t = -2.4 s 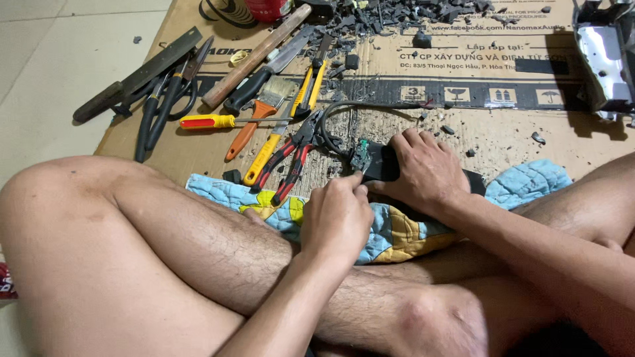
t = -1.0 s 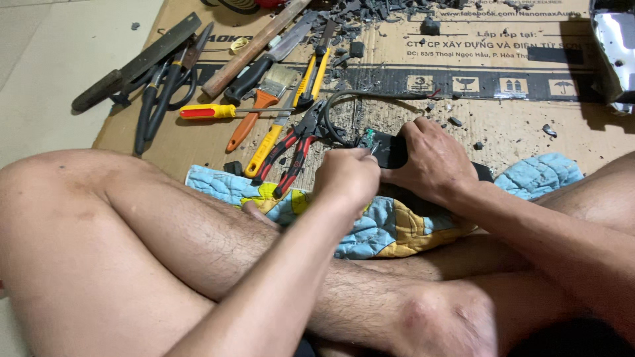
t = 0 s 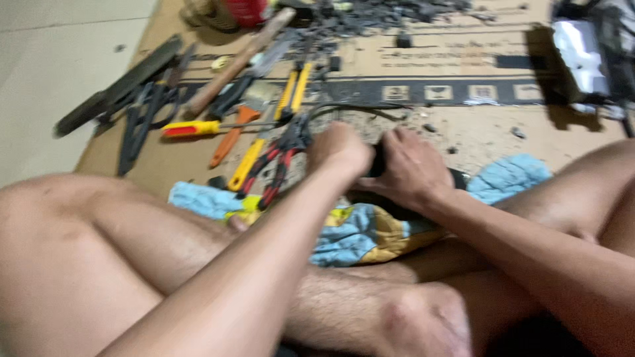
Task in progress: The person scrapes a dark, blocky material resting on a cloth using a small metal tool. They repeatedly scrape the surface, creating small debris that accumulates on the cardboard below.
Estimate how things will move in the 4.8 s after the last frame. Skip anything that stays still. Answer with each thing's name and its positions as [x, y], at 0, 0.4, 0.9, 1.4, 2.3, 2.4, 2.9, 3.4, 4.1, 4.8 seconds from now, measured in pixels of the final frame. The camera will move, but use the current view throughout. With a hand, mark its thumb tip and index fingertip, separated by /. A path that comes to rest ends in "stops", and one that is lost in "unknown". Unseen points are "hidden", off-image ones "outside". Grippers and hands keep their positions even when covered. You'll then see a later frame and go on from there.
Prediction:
black potted circuit block with cable: [382, 162] [387, 174] [382, 165] [386, 165] [385, 162] [386, 158] [388, 178] [375, 172] [383, 164] [381, 161]
small metal scraping screwdriver: [339, 162] [334, 162] [354, 164] [364, 162] [345, 132] [343, 129] [343, 168] [347, 176] [351, 172] [355, 167]
left hand: [355, 141]/[350, 142] [337, 169]/[336, 160] [347, 178]/[359, 177] [368, 183]/[374, 179] [343, 154]/[345, 153] [342, 146]/[343, 142] [341, 177]/[343, 171] [340, 193]/[342, 191] [347, 190]/[360, 185] [349, 189]/[354, 175]
right hand: [353, 185]/[385, 151] [375, 133]/[379, 145] [357, 185]/[387, 151] [374, 189]/[393, 156] [367, 177]/[391, 150] [360, 153]/[386, 141] [360, 145]/[377, 144] [364, 154]/[374, 147] [358, 181]/[391, 152] [366, 184]/[390, 151]

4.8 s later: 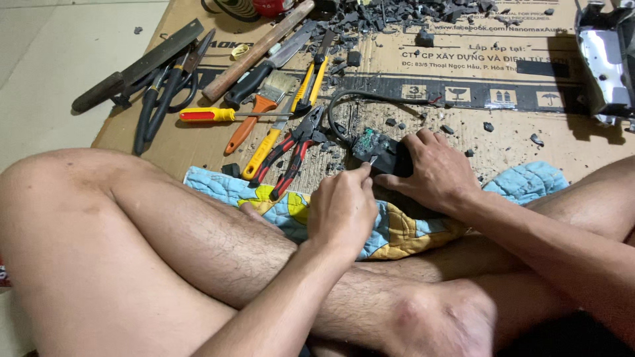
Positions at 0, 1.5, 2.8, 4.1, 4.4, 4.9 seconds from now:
small metal scraping screwdriver: [371, 162] [378, 151] hidden hidden hidden [386, 146]
left hand: [365, 183]/[369, 170] [373, 178]/[383, 172] [368, 171]/[369, 165] [385, 180]/[384, 162] [363, 137]/[362, 137] [380, 156]/[384, 152]
right hand: [379, 180]/[405, 148] [377, 178]/[406, 146] [378, 179]/[406, 147] [392, 184]/[409, 153] [367, 184]/[395, 153] [385, 183]/[408, 150]

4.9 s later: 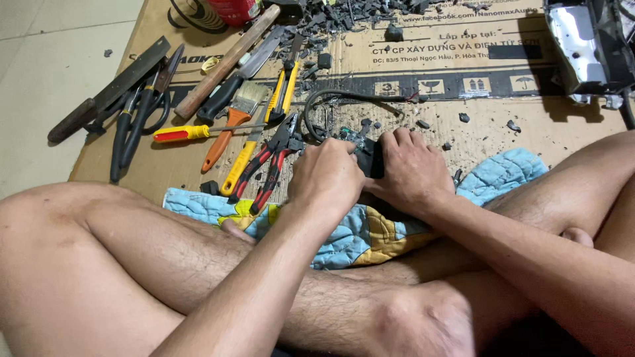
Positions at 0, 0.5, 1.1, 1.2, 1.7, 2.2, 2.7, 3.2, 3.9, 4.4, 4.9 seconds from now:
small metal scraping screwdriver: [357, 151] [356, 150] [354, 149] [354, 149] [353, 150] [352, 150] [346, 155] hidden hidden [322, 159] [338, 158]
left hand: [350, 162]/[357, 156] [356, 137]/[361, 141] [339, 155]/[350, 160] [338, 162]/[344, 159] [348, 169]/[357, 170] [345, 167]/[350, 160] [341, 174]/[348, 165] [351, 179]/[352, 174] [333, 160]/[344, 165] [317, 172]/[331, 168] [323, 181]/[339, 175]
right hand: [364, 185]/[385, 150] [366, 190]/[383, 153] [353, 184]/[384, 152] [351, 181]/[384, 150] [355, 186]/[385, 151] [357, 187]/[384, 153] [356, 186]/[384, 151] [369, 188]/[388, 151] [352, 176]/[385, 150] [365, 195]/[379, 150] [354, 186]/[378, 148]

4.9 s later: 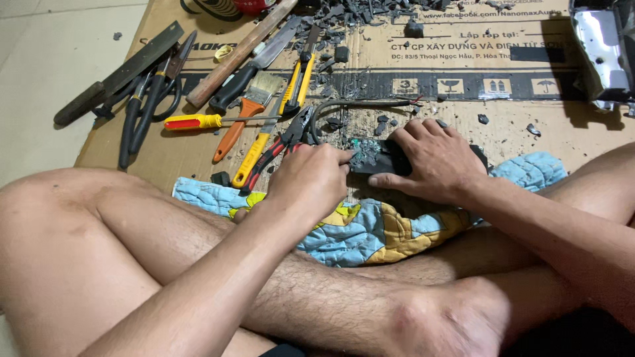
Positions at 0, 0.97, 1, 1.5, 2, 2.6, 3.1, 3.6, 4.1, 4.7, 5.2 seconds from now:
small metal scraping screwdriver: [356, 152] [359, 154] [359, 150] hidden hidden [359, 170] [363, 170] [363, 154] [362, 160] [360, 159] [365, 157]
left hand: [341, 174]/[355, 170] [357, 176]/[366, 171] [356, 177]/[365, 171] [357, 173]/[356, 162] [365, 167]/[364, 162] [354, 188]/[362, 180] [358, 204]/[365, 188] [368, 174]/[366, 161] [351, 183]/[361, 178] [343, 199]/[354, 168] [364, 186]/[370, 170]

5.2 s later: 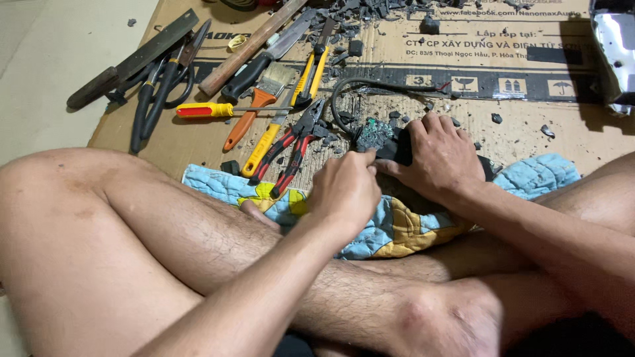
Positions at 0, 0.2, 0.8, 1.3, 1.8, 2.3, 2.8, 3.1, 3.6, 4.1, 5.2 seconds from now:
black potted circuit block with cable: [399, 147] [399, 148] [400, 146] [397, 146] [425, 134] [386, 153] [388, 146] [389, 139] [387, 142] [387, 141] [384, 147]
small metal scraping screwdriver: [376, 150] [375, 149] [365, 146] [366, 161] [398, 144] [368, 137] hidden hidden hidden hidden [372, 135]
left hand: [374, 178]/[380, 163] [370, 187]/[376, 164] [364, 166]/[364, 154] [366, 173]/[370, 166] [392, 155]/[396, 150] [362, 148]/[369, 145] [372, 141]/[362, 136] [375, 144]/[370, 138] [364, 133]/[375, 134] [365, 138]/[375, 138] [366, 146]/[375, 142]
right hand: [381, 166]/[412, 134] [381, 166]/[411, 134] [379, 165]/[412, 133] [373, 159]/[412, 133] [396, 151]/[436, 126] [370, 159]/[409, 139] [372, 152]/[408, 130] [384, 159]/[408, 132] [376, 152]/[405, 136] [370, 158]/[407, 134] [365, 161]/[409, 136]

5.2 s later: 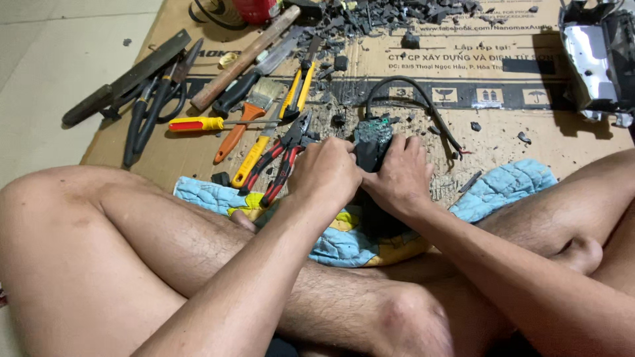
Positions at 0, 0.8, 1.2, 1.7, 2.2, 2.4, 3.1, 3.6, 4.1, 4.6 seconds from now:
small metal scraping screwdriver: [355, 146] [359, 140] [356, 140] [325, 158] [340, 164] [342, 164] [338, 165] [339, 160] [338, 161] [335, 165]
left hand: [349, 156]/[359, 153] [353, 158]/[364, 152] [341, 157]/[354, 148] [316, 180]/[333, 168] [329, 179]/[341, 170] [333, 184]/[342, 173] [340, 195]/[346, 179] [340, 192]/[340, 171] [336, 197]/[339, 176] [329, 197]/[335, 181]
right hand: [351, 171]/[394, 146] [353, 173]/[394, 145] [355, 175]/[392, 147] [361, 178]/[362, 134] [347, 179]/[361, 134] [349, 178]/[361, 134] [354, 180]/[362, 135] [349, 179]/[364, 137] [353, 179]/[366, 137] [351, 176]/[363, 132]

